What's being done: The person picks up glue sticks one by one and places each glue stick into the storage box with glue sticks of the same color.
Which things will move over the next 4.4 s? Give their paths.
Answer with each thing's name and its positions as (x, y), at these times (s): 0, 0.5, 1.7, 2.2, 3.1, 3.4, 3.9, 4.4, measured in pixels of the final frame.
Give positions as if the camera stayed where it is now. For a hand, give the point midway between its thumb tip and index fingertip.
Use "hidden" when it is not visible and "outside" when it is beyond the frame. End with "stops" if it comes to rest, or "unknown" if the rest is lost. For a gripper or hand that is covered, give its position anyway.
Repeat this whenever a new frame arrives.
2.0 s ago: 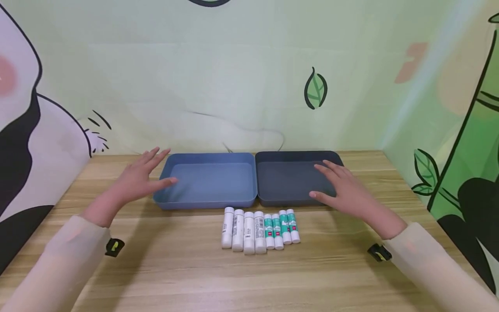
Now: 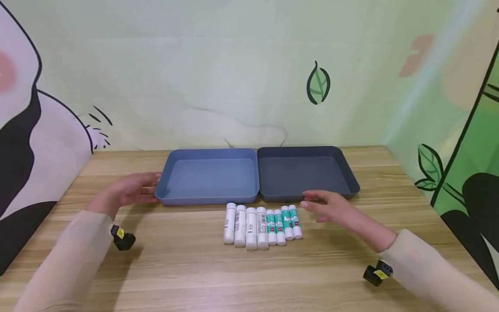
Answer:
green and white glue stick: (296, 221) (296, 221) (295, 222) (297, 221) (301, 211) (305, 203) (315, 184) (327, 164)
right hand: (295, 195) (292, 204) (288, 209) (287, 209) (291, 199) (295, 191) (303, 173) (314, 154)

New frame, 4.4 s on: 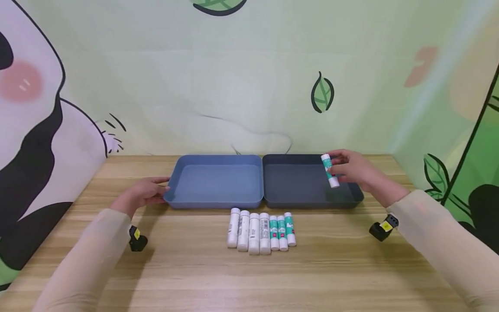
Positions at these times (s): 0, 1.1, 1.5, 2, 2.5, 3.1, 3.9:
green and white glue stick: (330, 171) (340, 171) (340, 171) (340, 168) (338, 170) (337, 174) (338, 175)
right hand: (318, 161) (328, 163) (326, 162) (327, 161) (327, 164) (326, 168) (325, 169)

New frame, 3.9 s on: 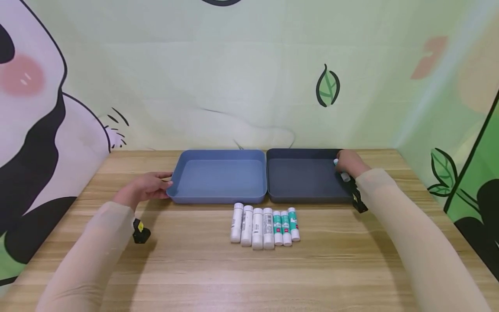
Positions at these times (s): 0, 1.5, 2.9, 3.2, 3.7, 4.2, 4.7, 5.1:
right hand: (330, 165) (318, 171) (292, 206) (291, 208) (289, 209) (288, 209) (286, 211) (284, 211)

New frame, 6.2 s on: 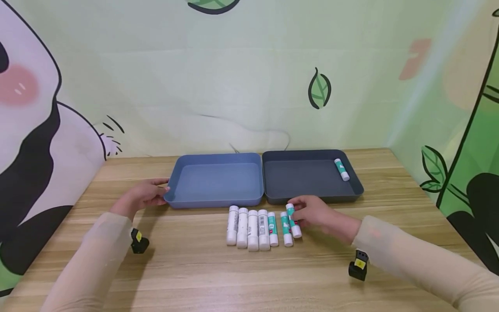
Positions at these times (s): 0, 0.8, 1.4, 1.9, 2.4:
green and white glue stick: (294, 221) (297, 196) (308, 175) (321, 148) (335, 120)
right hand: (284, 207) (287, 182) (297, 162) (309, 136) (322, 112)

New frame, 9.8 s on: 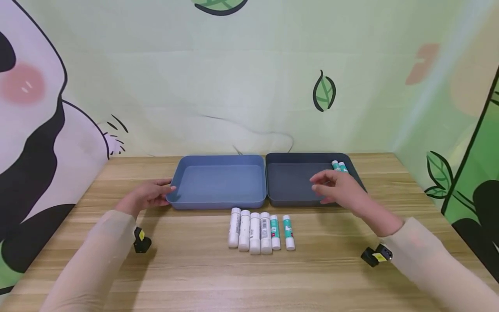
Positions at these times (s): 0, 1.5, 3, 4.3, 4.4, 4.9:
green and white glue stick: (288, 232) (288, 232) (290, 233) (305, 159) (308, 150) hidden
right hand: (303, 183) (282, 218) (280, 220) (294, 151) (296, 142) unknown

